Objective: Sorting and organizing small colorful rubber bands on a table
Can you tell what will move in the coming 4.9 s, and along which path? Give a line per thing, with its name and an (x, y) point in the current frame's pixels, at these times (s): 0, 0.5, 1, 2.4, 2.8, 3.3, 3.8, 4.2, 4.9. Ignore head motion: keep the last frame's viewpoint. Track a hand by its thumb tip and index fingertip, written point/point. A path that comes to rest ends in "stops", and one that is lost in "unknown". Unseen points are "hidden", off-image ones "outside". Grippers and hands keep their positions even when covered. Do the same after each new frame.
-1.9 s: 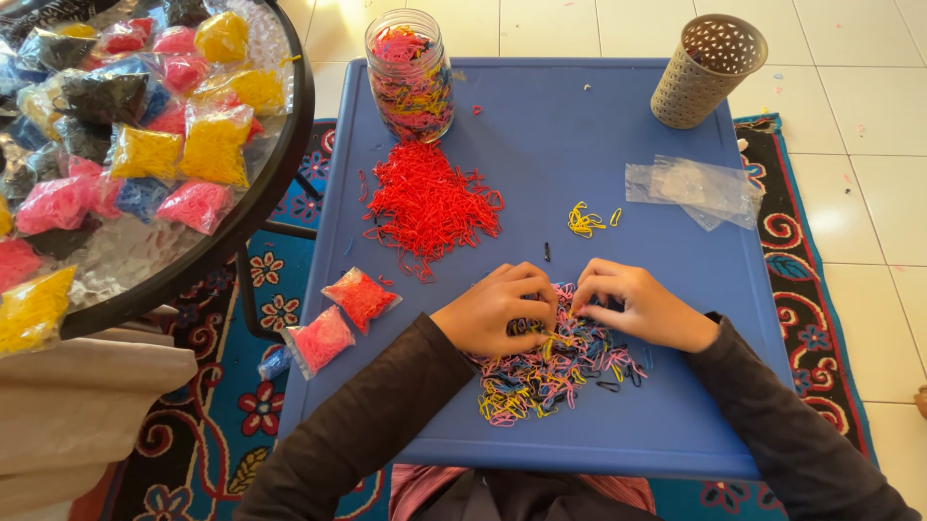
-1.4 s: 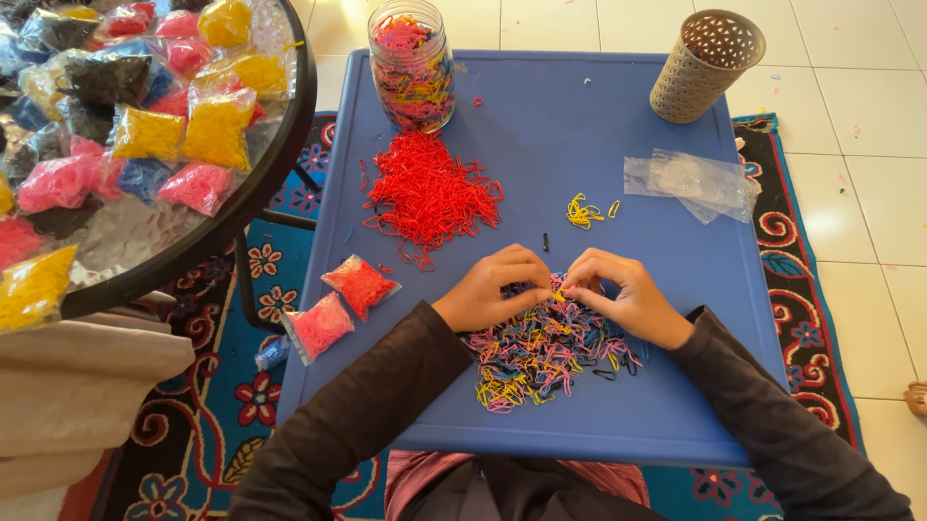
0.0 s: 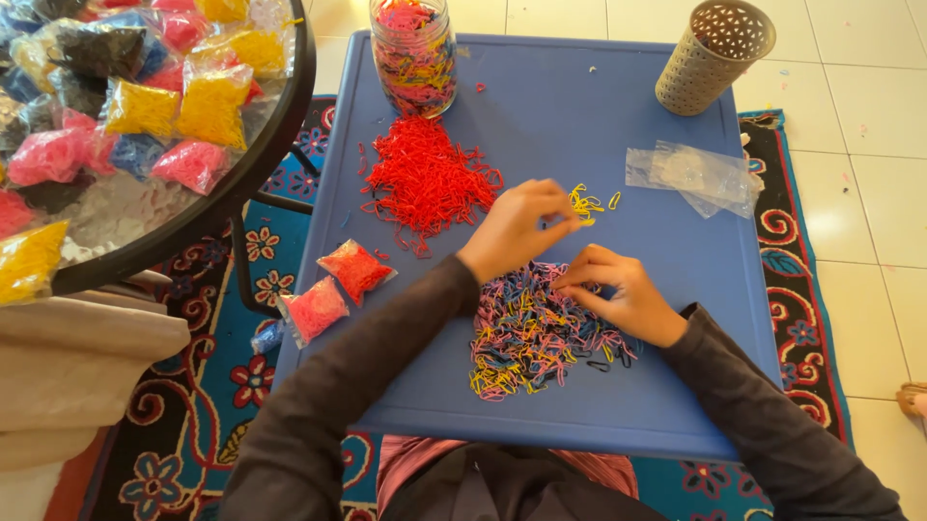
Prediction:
left hand: (577, 225)/(572, 222) (545, 241)/(560, 218) (540, 280)/(561, 277) (537, 300)/(532, 286) (547, 289)/(529, 286) (521, 280)/(536, 265) (536, 292)/(537, 290) (536, 288)/(532, 289) (531, 289)/(525, 290)
right hand: (559, 289)/(557, 288) (559, 298)/(550, 298) (597, 221)/(582, 217) (542, 284)/(543, 279) (544, 276)/(544, 274) (565, 278)/(550, 286) (545, 291)/(544, 291) (547, 287)/(545, 275) (530, 289)/(531, 285)

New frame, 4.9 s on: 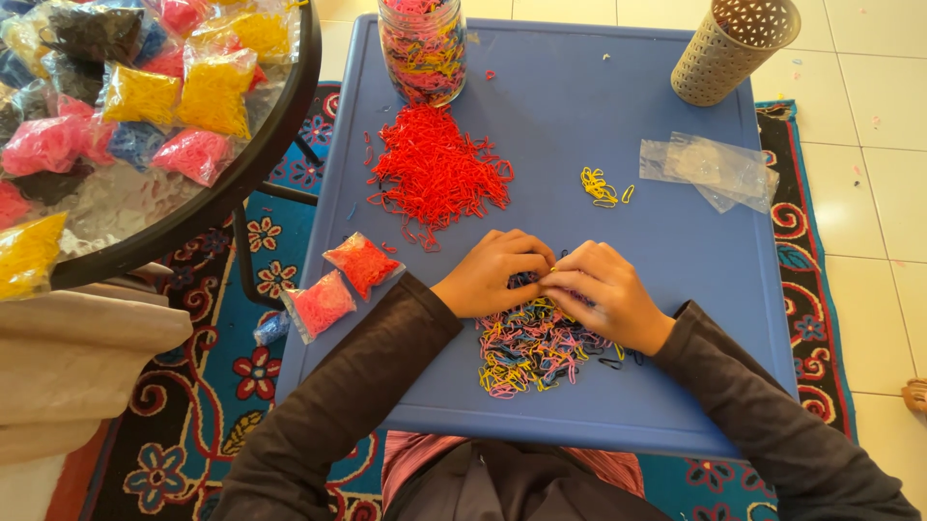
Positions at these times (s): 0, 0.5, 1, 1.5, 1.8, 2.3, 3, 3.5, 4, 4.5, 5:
yellow rubber band: hidden hidden (560, 271) (585, 206) stops
left hand: (544, 285)/(538, 285) (541, 279)/(553, 269) (544, 296)/(540, 294) (546, 276)/(542, 278) (544, 273)/(542, 276) (544, 269)/(540, 273) (541, 268)/(539, 272) (540, 274)/(540, 278) (547, 283)/(551, 274) (550, 293)/(544, 287) (550, 283)/(542, 282)
right hand: (545, 285)/(546, 282) (543, 296)/(551, 294) (567, 269)/(572, 268) (584, 238)/(581, 236) (547, 286)/(540, 285) (557, 274)/(562, 268) (544, 287)/(540, 286) (550, 288)/(541, 289) (554, 284)/(556, 282) (564, 276)/(561, 272) (554, 282)/(551, 279)

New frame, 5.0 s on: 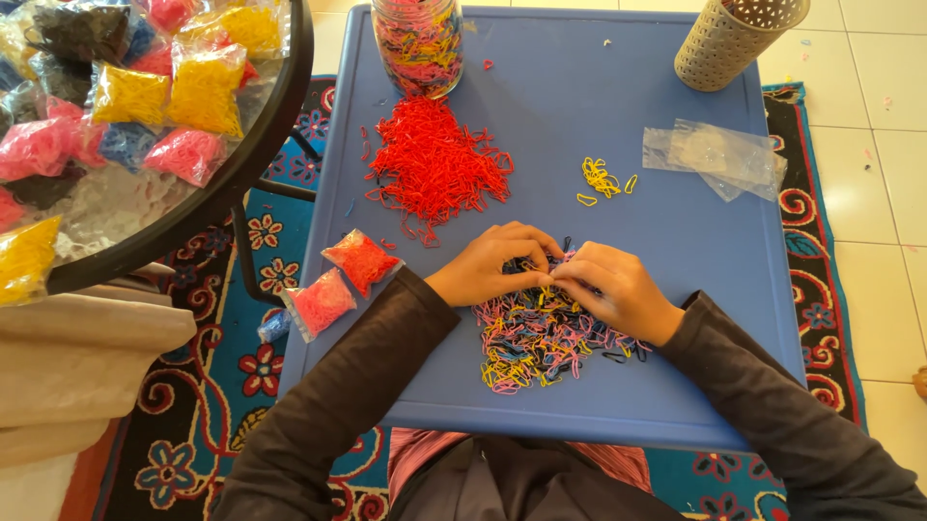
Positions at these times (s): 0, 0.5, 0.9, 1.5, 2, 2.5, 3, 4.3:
yellow rubber band: (553, 278) (586, 212) (588, 196) hidden hidden hidden hidden hidden
yellow rubber band: hidden hidden hidden (572, 261) (572, 272) (615, 201) stops
left hand: (551, 278)/(542, 277) (555, 285)/(545, 280) (545, 299)/(560, 237) (535, 301)/(571, 271) (550, 290)/(549, 285) stops
right hand: (555, 277)/(551, 275) (591, 217)/(594, 216) (548, 259)/(551, 248) (567, 262)/(577, 257) (574, 270)/(572, 263) (558, 301)/(541, 286) (558, 293)/(550, 294) (552, 292)/(550, 292)

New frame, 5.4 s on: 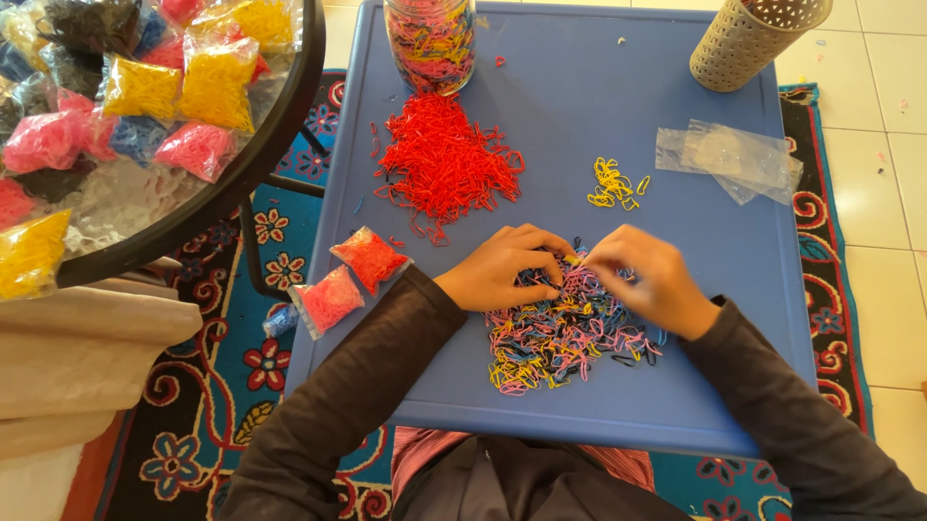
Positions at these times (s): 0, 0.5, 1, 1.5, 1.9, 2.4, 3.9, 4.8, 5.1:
yellow rubber band: hidden hidden (561, 296) (585, 267) (622, 205) hidden hidden hidden hidden
yellow rubber band: hidden hidden hidden hidden hidden hidden (578, 284) (596, 247) (619, 197)
left hand: (557, 291)/(555, 286) (555, 286)/(562, 281) (559, 281)/(575, 270) (563, 296)/(561, 290) (563, 287)/(555, 286) (566, 306)/(566, 296) (573, 285)/(564, 283) (558, 278)/(554, 283) (536, 268)/(566, 254)
right hand: (588, 264)/(586, 264) (608, 249)/(607, 246) (575, 296)/(578, 295) (592, 274)/(590, 270) (627, 218)/(630, 206) (588, 310)/(591, 304) (588, 286)/(584, 285) (598, 255)/(594, 252) (621, 198)/(619, 182)

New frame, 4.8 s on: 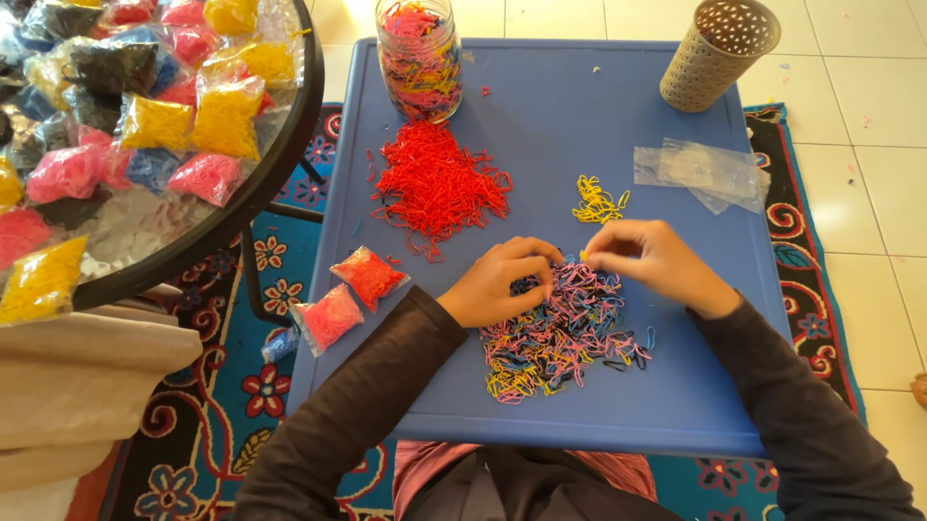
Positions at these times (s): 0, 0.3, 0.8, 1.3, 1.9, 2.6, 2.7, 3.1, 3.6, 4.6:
pile of mixed-color rubber bands: (558, 330) (558, 330) (534, 346) (554, 334) stops
yellow rubber band: (584, 256) (602, 209) hidden hidden hidden hidden hidden hidden hidden hidden
left hand: (550, 286)/(546, 291) (529, 278)/(556, 263) (544, 281)/(559, 264) (549, 294)/(553, 279) (547, 292)/(556, 278) (561, 302)/(555, 296) (561, 303)/(553, 300) (558, 311)/(562, 286) (558, 305)/(560, 293) (567, 293)/(561, 292)
right hand: (586, 263)/(583, 261) (605, 210)/(602, 194) (530, 325)/(524, 310) (568, 299)/(557, 280) (578, 284)/(569, 287) (576, 285)/(569, 281) (583, 280)/(574, 277) (595, 285)/(599, 284) (591, 294)/(584, 291) (586, 324)/(573, 297)

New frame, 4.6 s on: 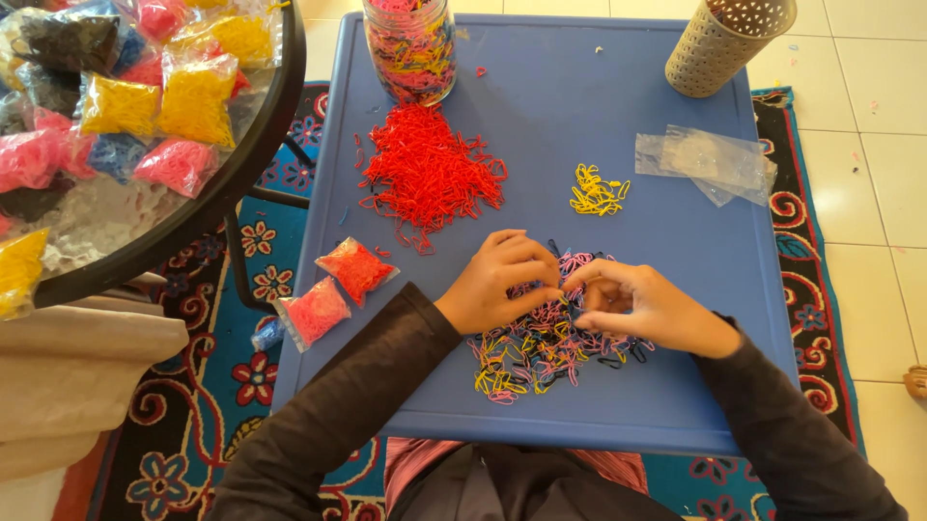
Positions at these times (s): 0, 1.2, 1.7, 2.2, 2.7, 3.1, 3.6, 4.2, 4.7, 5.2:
left hand: (561, 291)/(555, 290) (534, 306)/(546, 269) (522, 302)/(529, 281) (535, 297)/(533, 282) (536, 293)/(536, 286) (539, 295)/(540, 288) (545, 294)/(538, 291) (547, 290)/(552, 280) (554, 285)/(548, 285) (562, 301)/(555, 289)
right hand: (580, 323)/(567, 295) (596, 232)/(597, 221) (541, 302)/(537, 293) (564, 280)/(554, 272) (563, 284)/(555, 281) (547, 291)/(544, 287) (557, 284)/(555, 284) (565, 276)/(567, 280) (585, 261)/(585, 266) (571, 281)/(575, 279)

